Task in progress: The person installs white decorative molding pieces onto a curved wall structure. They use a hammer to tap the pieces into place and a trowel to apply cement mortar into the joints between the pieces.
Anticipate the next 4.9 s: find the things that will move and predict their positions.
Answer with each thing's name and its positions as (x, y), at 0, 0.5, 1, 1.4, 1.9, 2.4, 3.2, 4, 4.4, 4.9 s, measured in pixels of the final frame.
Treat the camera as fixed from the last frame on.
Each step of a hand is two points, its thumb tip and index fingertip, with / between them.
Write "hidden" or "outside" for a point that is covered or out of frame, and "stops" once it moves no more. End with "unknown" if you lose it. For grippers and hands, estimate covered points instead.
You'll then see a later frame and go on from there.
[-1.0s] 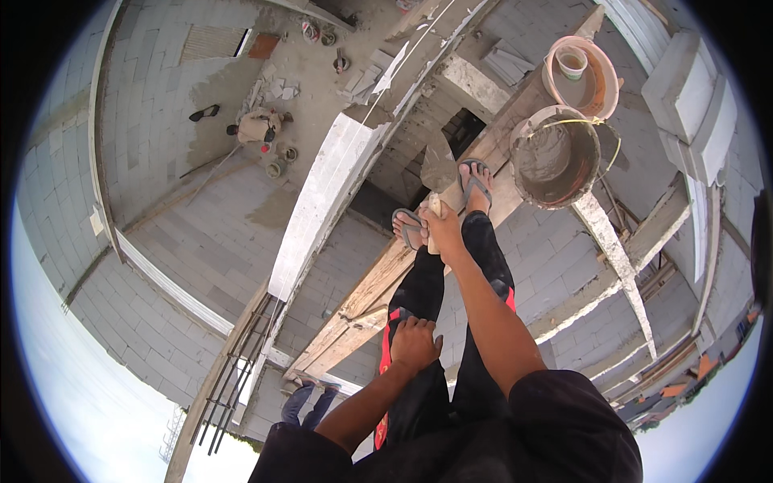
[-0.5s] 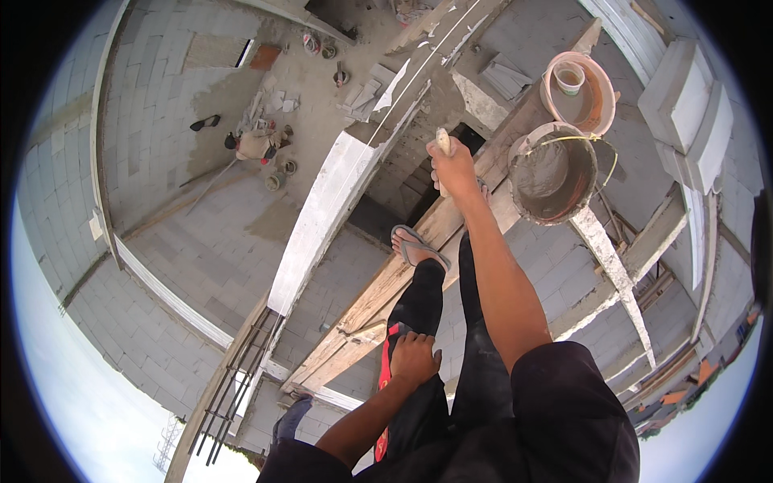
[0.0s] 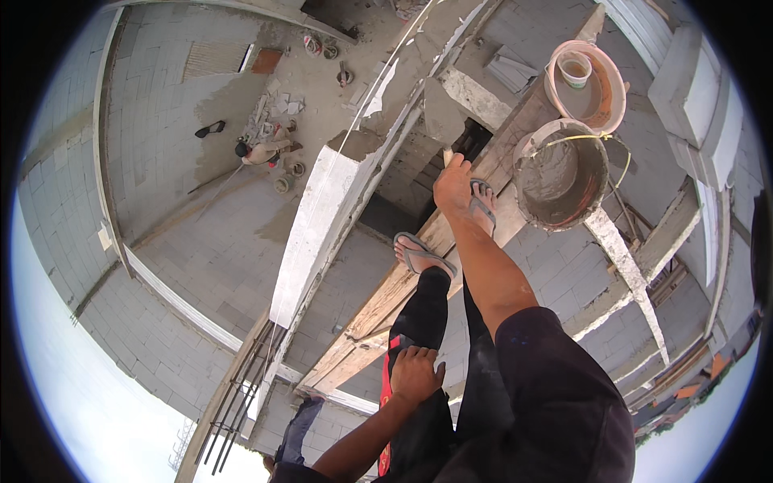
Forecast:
wooden-handled trowel: (443, 135) (541, 217) (541, 203) stops
long white concrete block: (721, 128) (721, 128) (721, 128) (721, 128) (721, 128) (721, 128) (711, 124) (708, 120) (722, 118) (708, 117)
left hand: (443, 364)/(435, 355) (438, 366)/(425, 342) (444, 353)/(429, 320) (446, 324)/(429, 294) (450, 298)/(429, 270) (485, 276)/(464, 259) (710, 136)/(691, 106) (696, 147)/(670, 118) (674, 237)/(656, 215) (578, 307)/(562, 286)
right hand: (447, 171)/(456, 162) (533, 244)/(544, 245) (551, 375)/(527, 379) (570, 372)/(570, 369) (603, 335)/(604, 334) (700, 201)/(695, 207) (703, 155)/(703, 168) (701, 160)/(684, 161) (714, 179)/(725, 193) (721, 123)/(728, 137)

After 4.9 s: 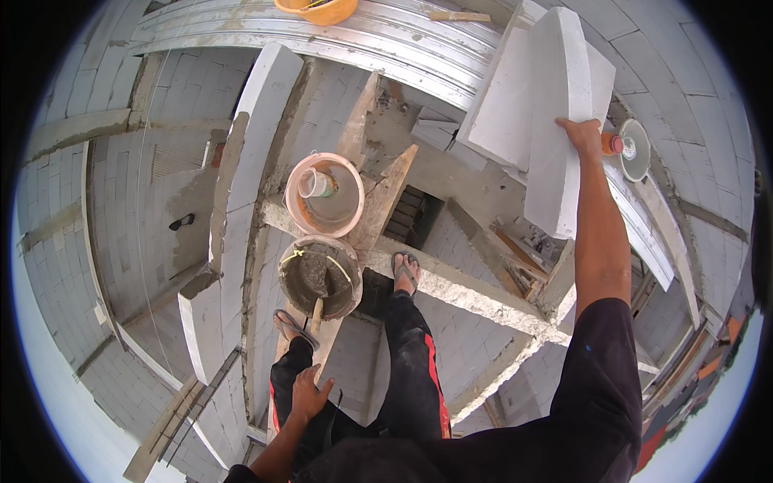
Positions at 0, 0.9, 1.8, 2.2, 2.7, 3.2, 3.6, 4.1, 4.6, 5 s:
long white concrete block: (558, 121) (216, 369) (107, 270) (138, 259) (156, 257) (164, 249) (137, 258) (208, 207) (198, 211) (196, 230)
left hand: (331, 382)/(317, 365) (298, 365)/(283, 356) (146, 288)/(126, 279) (177, 277)/(160, 268) (195, 281)/(180, 266) (203, 279)/(188, 264) (204, 280)/(188, 264) (137, 375)/(134, 366) (198, 288)/(171, 279) (197, 291)/(175, 282)
right hand: (559, 120)/(590, 129) (354, 399)/(347, 336) (117, 196)/(101, 204) (167, 179)/(150, 188) (192, 183)/(177, 192) (203, 185)/(194, 187) (108, 190)/(106, 175) (221, 92)/(235, 79) (225, 78)/(235, 67) (206, 90)/(227, 72)

